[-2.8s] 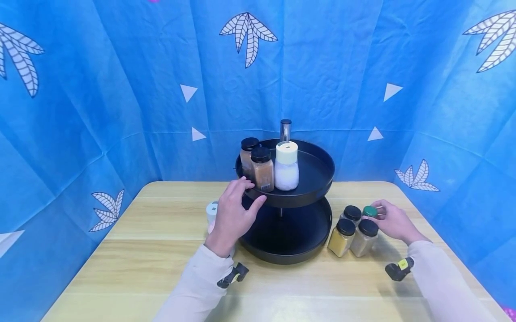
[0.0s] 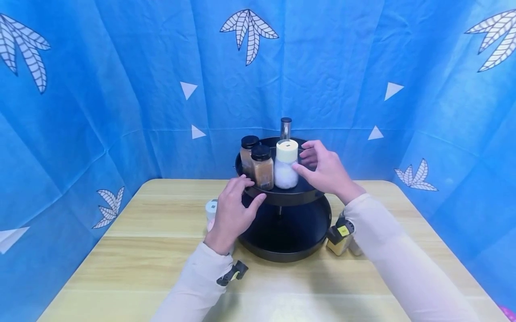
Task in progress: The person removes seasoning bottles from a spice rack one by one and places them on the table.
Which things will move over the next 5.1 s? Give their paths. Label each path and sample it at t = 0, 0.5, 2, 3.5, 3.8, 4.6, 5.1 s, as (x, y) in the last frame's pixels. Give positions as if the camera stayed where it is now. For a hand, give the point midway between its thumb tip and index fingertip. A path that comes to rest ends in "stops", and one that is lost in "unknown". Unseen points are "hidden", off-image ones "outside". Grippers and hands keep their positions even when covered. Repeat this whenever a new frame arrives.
white shaker bottle with cream lid: (286, 165) (286, 165) (289, 165) (298, 161) (299, 160) (306, 157) (308, 154)
right hand: (295, 157) (284, 159) (287, 160) (296, 157) (297, 156) (304, 151) (306, 149)

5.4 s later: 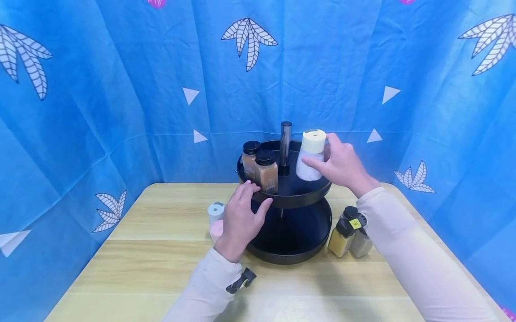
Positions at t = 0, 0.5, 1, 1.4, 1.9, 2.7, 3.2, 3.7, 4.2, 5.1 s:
white shaker bottle with cream lid: (311, 156) (315, 154) (321, 152) (325, 152) (333, 151) (344, 153) (352, 154) (360, 157) (367, 163) (375, 179)
right hand: (310, 151) (314, 149) (319, 147) (323, 146) (332, 145) (343, 146) (352, 149) (361, 153) (370, 158) (378, 176)

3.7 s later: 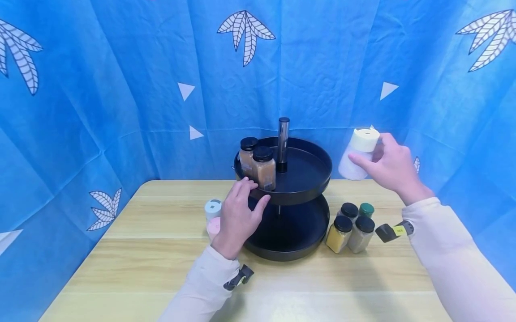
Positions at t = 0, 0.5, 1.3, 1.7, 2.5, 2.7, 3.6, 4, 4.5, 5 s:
white shaker bottle with cream lid: (359, 154) (366, 160) (373, 177) (373, 188) (369, 209) (367, 216) (359, 241) (356, 248) (354, 251) (354, 252)
right hand: (360, 150) (369, 155) (377, 174) (376, 185) (369, 201) (367, 211) (360, 236) (356, 243) stops

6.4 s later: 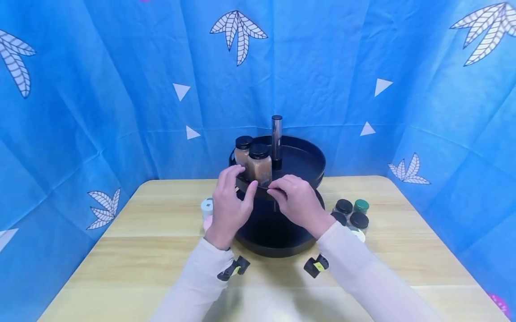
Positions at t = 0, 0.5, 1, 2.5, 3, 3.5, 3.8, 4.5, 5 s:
brown spice jar with black lid: (244, 155) (244, 155) (257, 164) (256, 166) (256, 166) (255, 165) (254, 164) (254, 159) (253, 157)
orange-tan spice jar with black lid: (260, 165) (274, 168) (280, 171) stops
left hand: (246, 175) (241, 159) (252, 154) (255, 155) (253, 155) (254, 154) (254, 153) (252, 148) (252, 145)
right hand: (266, 190) (291, 187) (297, 185) stops

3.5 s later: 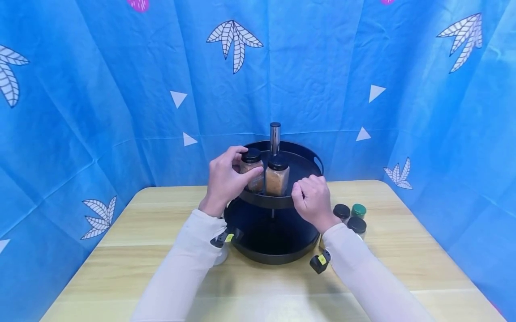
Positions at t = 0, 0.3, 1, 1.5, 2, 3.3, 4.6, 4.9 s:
brown spice jar with black lid: (252, 170) (250, 169) (251, 163) (251, 160) (252, 158) (242, 156) (225, 166) (223, 170)
left hand: (251, 159) (251, 158) (249, 153) (249, 150) (250, 148) (240, 145) (221, 156) (217, 159)

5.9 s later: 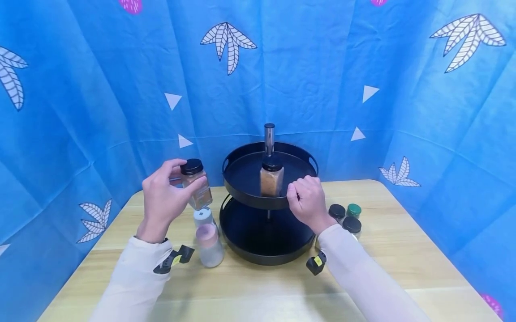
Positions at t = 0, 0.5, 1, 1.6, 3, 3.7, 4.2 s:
brown spice jar with black lid: (196, 184) (187, 189) (183, 196) (179, 205) (181, 225) (184, 233) (187, 237)
left hand: (191, 172) (182, 176) (176, 184) (172, 193) (175, 214) (179, 225) (181, 231)

